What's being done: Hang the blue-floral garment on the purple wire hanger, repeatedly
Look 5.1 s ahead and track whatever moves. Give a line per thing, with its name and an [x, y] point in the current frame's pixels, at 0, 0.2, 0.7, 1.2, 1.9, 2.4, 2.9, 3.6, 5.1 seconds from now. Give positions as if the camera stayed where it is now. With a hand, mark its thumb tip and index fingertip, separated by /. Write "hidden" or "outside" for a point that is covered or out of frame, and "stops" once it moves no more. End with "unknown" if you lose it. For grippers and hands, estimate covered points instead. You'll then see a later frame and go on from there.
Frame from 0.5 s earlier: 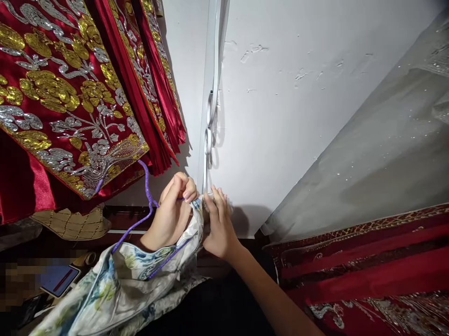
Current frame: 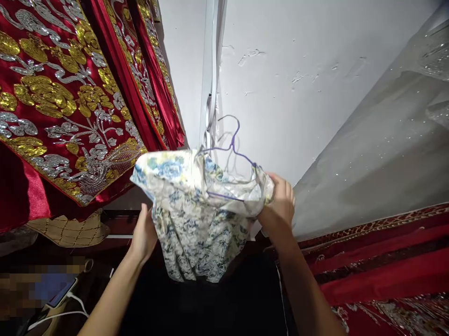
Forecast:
blue floral garment: [200, 213] [190, 212] [189, 217] [199, 210] [196, 213] [199, 213] [207, 215] [196, 213] [193, 243]
purple wire hanger: [228, 163] [205, 170] [209, 175] stops
left hand: [152, 205]/[167, 207] [169, 219]/[167, 217] [177, 241]/[182, 235] [192, 251]/[191, 247] [209, 246]/[209, 262] [207, 255]/[200, 270] [206, 198]/[205, 197] [130, 202]/[130, 216] [151, 247]/[156, 242]
right hand: [255, 197]/[264, 176] [244, 197]/[250, 172] [197, 228]/[197, 247] [209, 242]/[210, 262] [211, 242]/[217, 261] [223, 180]/[223, 188] [222, 192]/[225, 210] [203, 230]/[210, 247] [217, 202]/[225, 212]

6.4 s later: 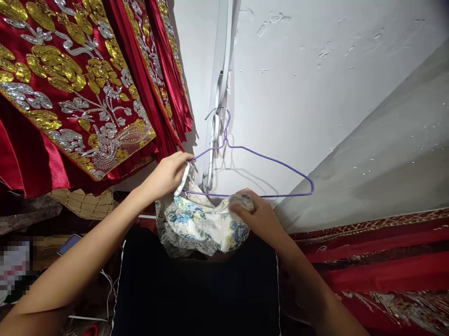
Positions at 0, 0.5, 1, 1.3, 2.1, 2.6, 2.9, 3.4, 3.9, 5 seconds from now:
blue floral garment: [202, 222] [227, 209] [215, 197] [214, 197] [179, 260] [198, 212] [218, 195] [216, 199] [204, 194] [213, 192]
purple wire hanger: [232, 165] [223, 161] [217, 159] [216, 158] [170, 217] [190, 158] [217, 147] [210, 161] stops
left hand: [186, 167]/[197, 162] [179, 158]/[181, 159] [160, 171]/[159, 175] [157, 178]/[152, 184] [178, 218]/[182, 227] [152, 168]/[153, 151] [200, 200]/[203, 183] [205, 213]/[206, 211] [190, 221]/[186, 214] [199, 228]/[198, 245]
right hand: [232, 207]/[237, 204] [290, 191]/[290, 196] unknown

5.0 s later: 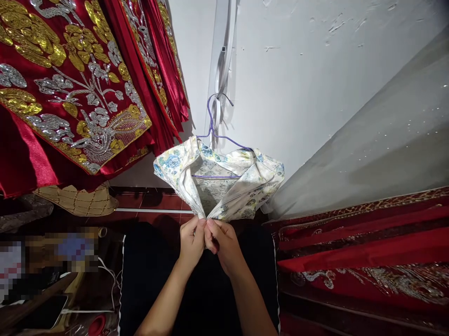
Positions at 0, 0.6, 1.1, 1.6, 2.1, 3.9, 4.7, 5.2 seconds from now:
blue floral garment: [216, 182] [205, 186] [212, 185] [216, 184] [202, 177] [220, 243] [218, 220] [198, 208]
left hand: [203, 219]/[203, 235] [212, 218]/[205, 234] [205, 189]/[203, 199] [223, 157]/[220, 167] [144, 133]/[149, 150] [205, 215]/[220, 210] [185, 225]/[176, 227] [155, 199]/[159, 196]
right hand: [209, 219]/[209, 240] [230, 134]/[231, 151] [223, 154]/[221, 175] [228, 161]/[224, 183] [207, 188]/[210, 207] unknown

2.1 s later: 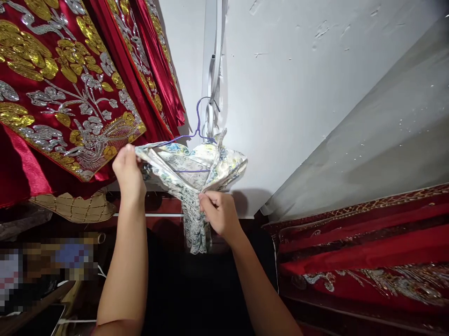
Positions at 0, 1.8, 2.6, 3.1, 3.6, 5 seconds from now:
blue floral garment: [196, 182] [214, 249] [213, 225] [195, 213] [198, 209] [217, 192]
purple wire hanger: [196, 149] [196, 149] [196, 149] [196, 149] [220, 160] [206, 153]
left hand: [137, 140]/[144, 156] [199, 220]/[215, 215] [181, 230]/[172, 233] [151, 205]/[155, 201] [173, 166]/[177, 160] [161, 158]/[165, 156]

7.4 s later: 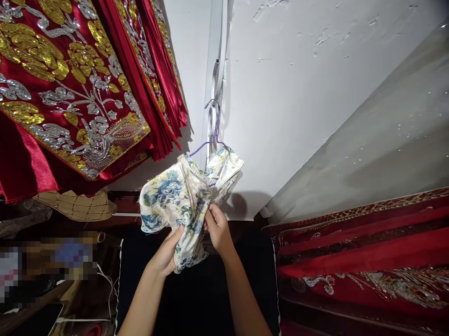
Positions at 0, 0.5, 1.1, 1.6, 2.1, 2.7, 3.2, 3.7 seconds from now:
blue floral garment: [189, 201] [197, 195] [208, 191] [210, 190] [201, 188] [241, 208] [233, 243] [193, 218]
left hand: [185, 224]/[191, 216] [162, 217]/[148, 212] [212, 219]/[209, 223] [215, 170]/[218, 169] [140, 183]/[137, 189] [241, 245]/[242, 252] [215, 239]/[211, 246] [158, 220]/[146, 219]
right hand: [205, 209]/[204, 217] [207, 224]/[212, 237] [227, 170]/[226, 179] [218, 171]/[214, 186] [196, 219]/[197, 236] [239, 205]/[222, 213] [235, 212]/[234, 213] [219, 182]/[217, 181]

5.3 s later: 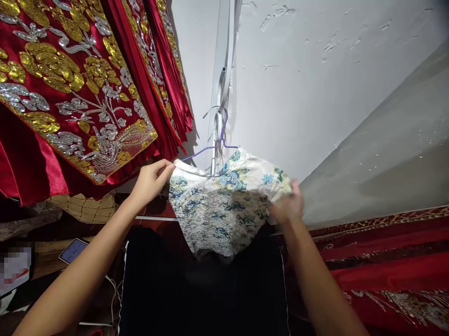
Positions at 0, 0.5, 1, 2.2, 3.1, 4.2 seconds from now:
blue floral garment: [221, 201] [241, 207] [190, 253] [217, 198] [207, 193] [207, 196]
purple wire hanger: [221, 159] [232, 155] [181, 236] [216, 163] [214, 160] [214, 160]
left hand: [176, 165]/[176, 171] [213, 173]/[215, 157] [176, 230]/[172, 247] [207, 203]/[203, 209] [201, 225]/[197, 221] [213, 239]/[211, 248]

